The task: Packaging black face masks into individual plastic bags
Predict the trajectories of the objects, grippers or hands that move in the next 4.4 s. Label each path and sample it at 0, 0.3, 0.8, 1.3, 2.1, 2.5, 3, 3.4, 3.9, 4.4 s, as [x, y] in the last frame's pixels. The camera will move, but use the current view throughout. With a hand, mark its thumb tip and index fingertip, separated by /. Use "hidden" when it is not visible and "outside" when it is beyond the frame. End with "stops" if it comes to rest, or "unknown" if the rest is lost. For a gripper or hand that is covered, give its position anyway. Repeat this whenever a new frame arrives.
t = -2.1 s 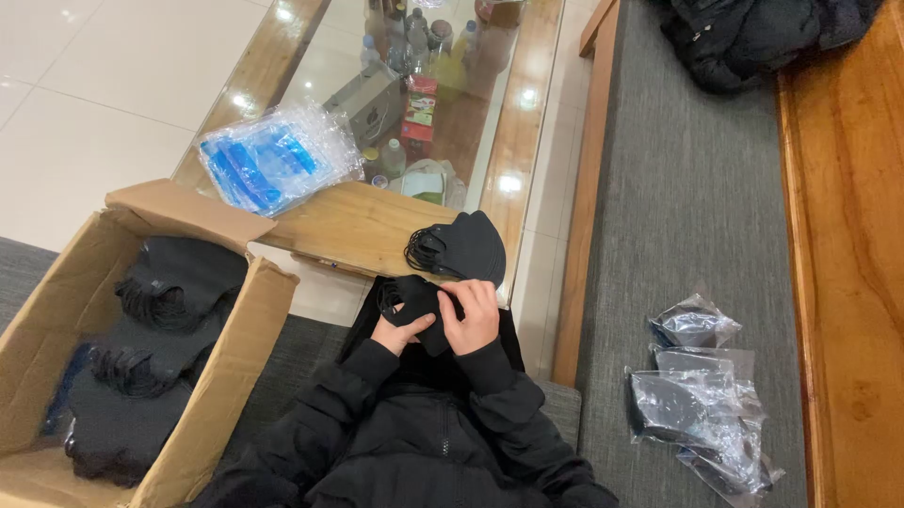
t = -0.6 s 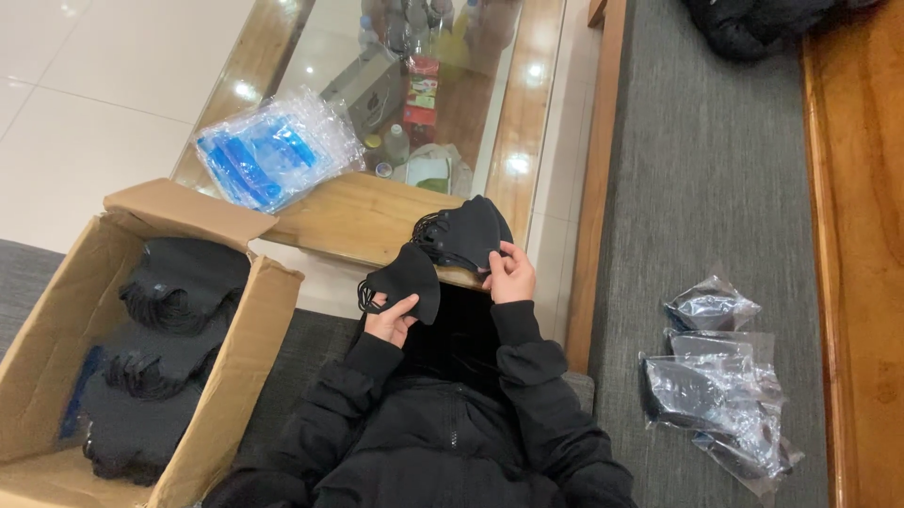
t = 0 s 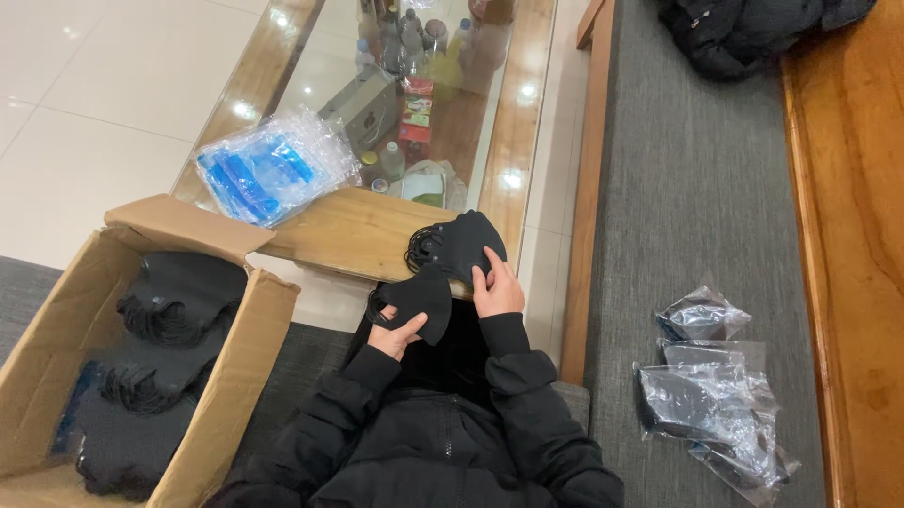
small bunch of black face masks: [420, 303] [423, 304] [428, 315] [427, 320] [408, 303] [410, 298] [399, 292] [413, 297] [416, 301] [424, 309]
left hand: [426, 315]/[414, 302] [429, 318]/[418, 307] [445, 317]/[437, 314] [442, 324]/[437, 317] [423, 309]/[406, 305] [423, 307]/[410, 292] [412, 309]/[396, 293] [422, 312]/[407, 293] [427, 310]/[416, 297] [435, 315]/[430, 313]
right hand: [475, 267]/[484, 249] [459, 276]/[466, 257] [440, 296]/[448, 264] [447, 291]/[443, 287] [435, 305]/[436, 297] [460, 271]/[459, 260] [484, 258]/[494, 245] [476, 259]/[483, 245] [437, 286]/[449, 262] [442, 291]/[443, 271]

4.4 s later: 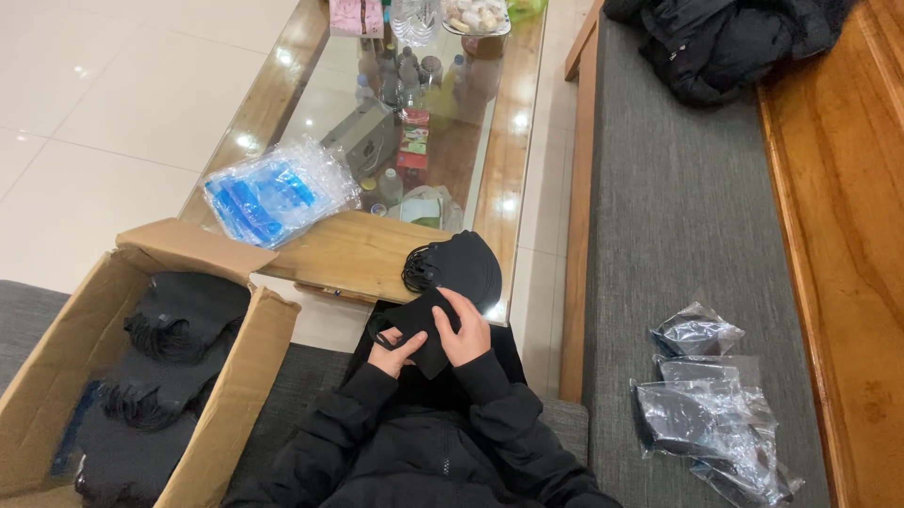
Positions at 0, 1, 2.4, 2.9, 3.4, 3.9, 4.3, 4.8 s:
small bunch of black face masks: [420, 326] [405, 316] [408, 316] [414, 317] [411, 324] [397, 318] [405, 311] [403, 311]
left hand: [431, 332]/[426, 331] [417, 333]/[406, 330] [415, 325]/[403, 323] [421, 334]/[411, 335] [421, 338]/[416, 332] [416, 327]/[404, 321] stops
right hand: [437, 307]/[437, 288] [431, 312]/[433, 303] [474, 275]/[488, 254] [435, 309]/[438, 285] [430, 305]/[432, 300] [423, 320]/[419, 312] [464, 273]/[470, 270] [472, 272]/[485, 254]

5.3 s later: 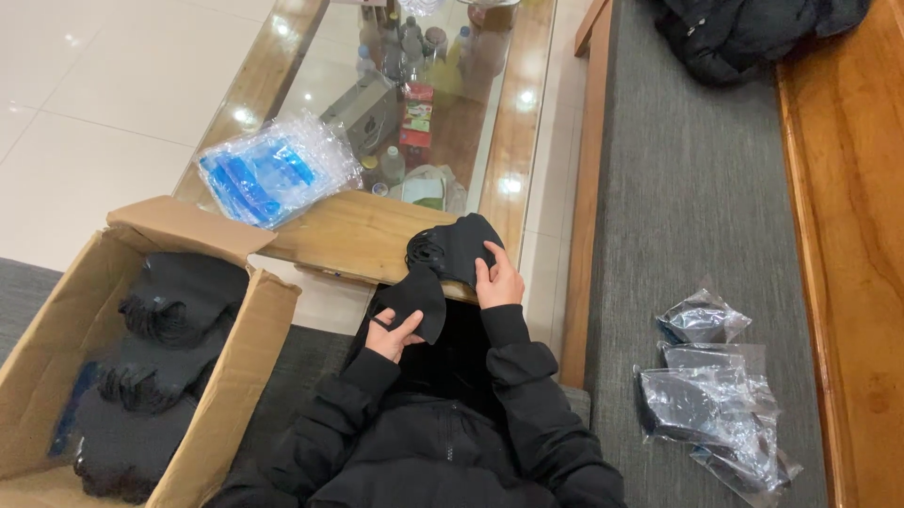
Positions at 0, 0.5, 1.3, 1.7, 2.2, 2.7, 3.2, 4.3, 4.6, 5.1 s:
stack of black face masks: [459, 248] [459, 248] [459, 248] [461, 252] [469, 257] [471, 257] stops
left hand: [423, 311]/[414, 312] [423, 311]/[419, 316] [423, 311]/[423, 302] [422, 310]/[423, 303] [443, 259]/[435, 236] [458, 263]/[452, 201] [468, 280]/[475, 231] [470, 280]/[480, 237] stops
right hand: [479, 261]/[483, 244] [429, 300]/[434, 286] [485, 257]/[494, 246] [475, 262]/[508, 240] [467, 274]/[493, 261] [463, 275]/[487, 248] [469, 273]/[482, 259] [486, 277]/[492, 257] stops

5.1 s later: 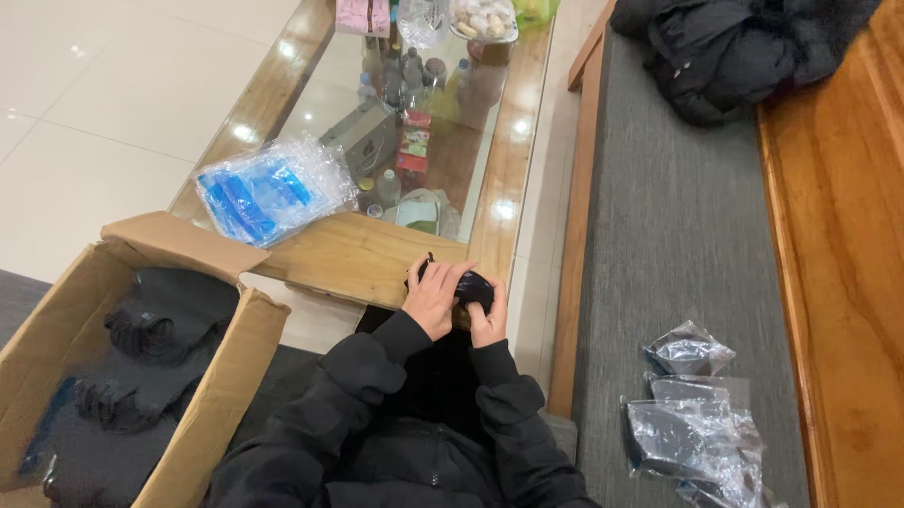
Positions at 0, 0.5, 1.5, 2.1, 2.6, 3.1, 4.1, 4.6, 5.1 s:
stack of black face masks: [465, 285] [467, 284] [437, 299] [453, 290] [458, 291] [458, 291] [458, 290] [452, 287] [444, 285]
clear plastic bag with blue stripe: hidden hidden hidden hidden [277, 186] [327, 177] [401, 255] [413, 249] [418, 256]
clear plastic bag with blue stripes: hidden hidden hidden hidden hidden [319, 182] [383, 252] [387, 245] [378, 243]
left hand: [455, 299]/[473, 263] [459, 295]/[462, 251] [438, 283]/[421, 262] [393, 227]/[364, 198] [314, 221]/[313, 222] [339, 219]/[347, 182] [422, 281]/[418, 282] [425, 284]/[426, 281] [391, 275]/[392, 264]
right hand: [474, 300]/[478, 283] [473, 299]/[477, 286] [437, 313]/[451, 282] [452, 297]/[465, 291] [457, 299]/[470, 291] [458, 298]/[471, 290] [458, 295]/[484, 281] [449, 285]/[463, 271] [449, 278]/[463, 274]

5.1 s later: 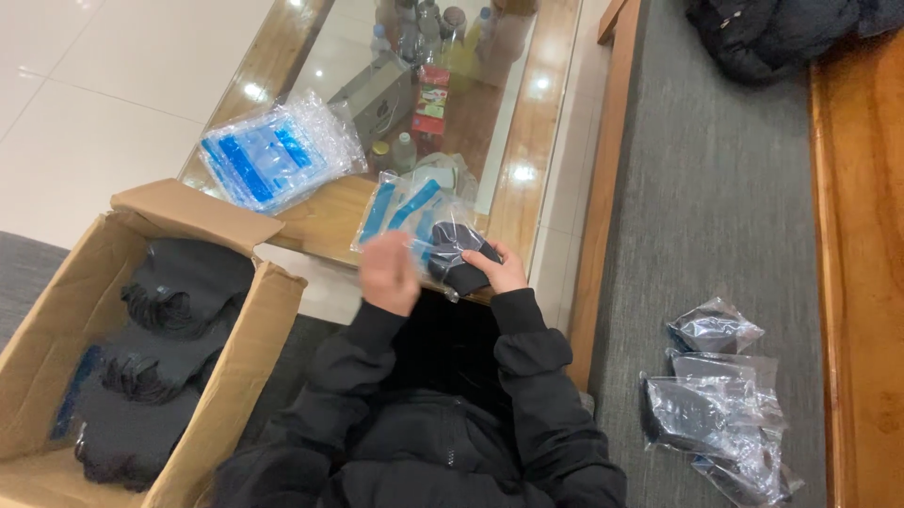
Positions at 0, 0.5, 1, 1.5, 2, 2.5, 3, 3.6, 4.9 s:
stack of black face masks: [462, 257] [468, 262] [523, 268] [476, 290] [491, 273] [469, 321] [464, 322] [474, 279] [485, 274]
clear plastic bag with blue stripe: [435, 226] [450, 234] [518, 243] [458, 262] [481, 264] [462, 319] [458, 321] [471, 278] [485, 271]
clear plastic bag with blue stripes: [394, 214] [394, 213] [361, 201] stops
left hand: [407, 248]/[408, 236] [402, 246]/[410, 230] [371, 224]/[349, 198] [450, 268]/[451, 252] [428, 262]/[429, 238] [449, 294]/[452, 272] [461, 312]/[457, 280] [437, 298]/[425, 226] [464, 267]/[473, 236]
right hand: [467, 250]/[481, 245] [472, 252]/[485, 246] [529, 260]/[539, 253] [487, 293]/[500, 263] [504, 280]/[523, 256] [491, 298]/[509, 264] [485, 298]/[501, 273] [484, 293]/[532, 234] [492, 285]/[522, 245]

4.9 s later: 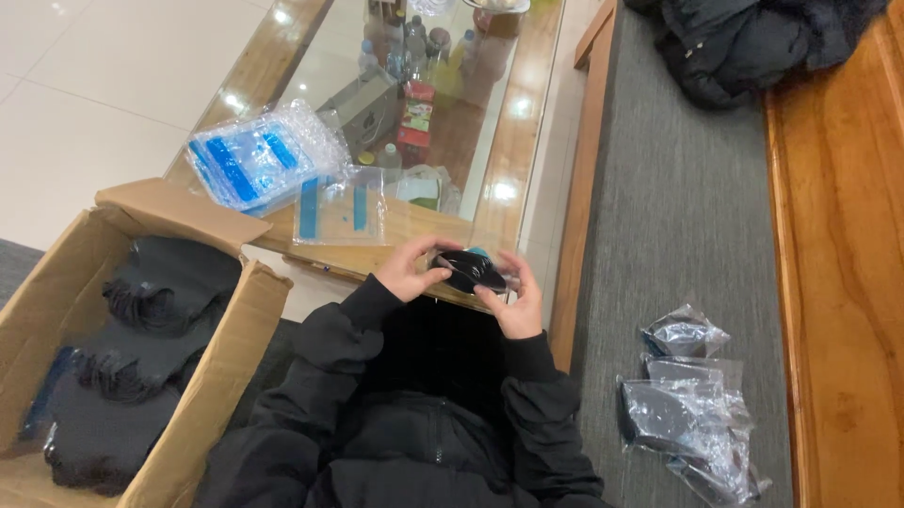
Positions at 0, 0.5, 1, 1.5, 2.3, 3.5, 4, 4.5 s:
stack of black face masks: [470, 271] [509, 274] [602, 391] [658, 485] [668, 482] hidden hidden hidden
clear plastic bag with blue stripe: [470, 268] [511, 270] [605, 389] [665, 488] [675, 481] hidden hidden hidden
thick bundle of black face masks: [172, 282] [172, 282] [172, 282] [172, 282] [172, 282] [171, 272] [144, 248] [166, 284]
left hand: [449, 271]/[458, 241] [430, 278]/[424, 251] [429, 341]/[435, 330] [422, 339]/[430, 332] [282, 339]/[281, 315] [167, 252]/[121, 261] [127, 242]/[85, 239] [146, 322]/[123, 300]
right hand: [475, 289]/[505, 250] [509, 294]/[526, 283] [592, 400]/[610, 409] outside/[644, 501] [518, 326]/[518, 324] [448, 341]/[437, 337] [448, 339]/[439, 335] [420, 331]/[418, 311]

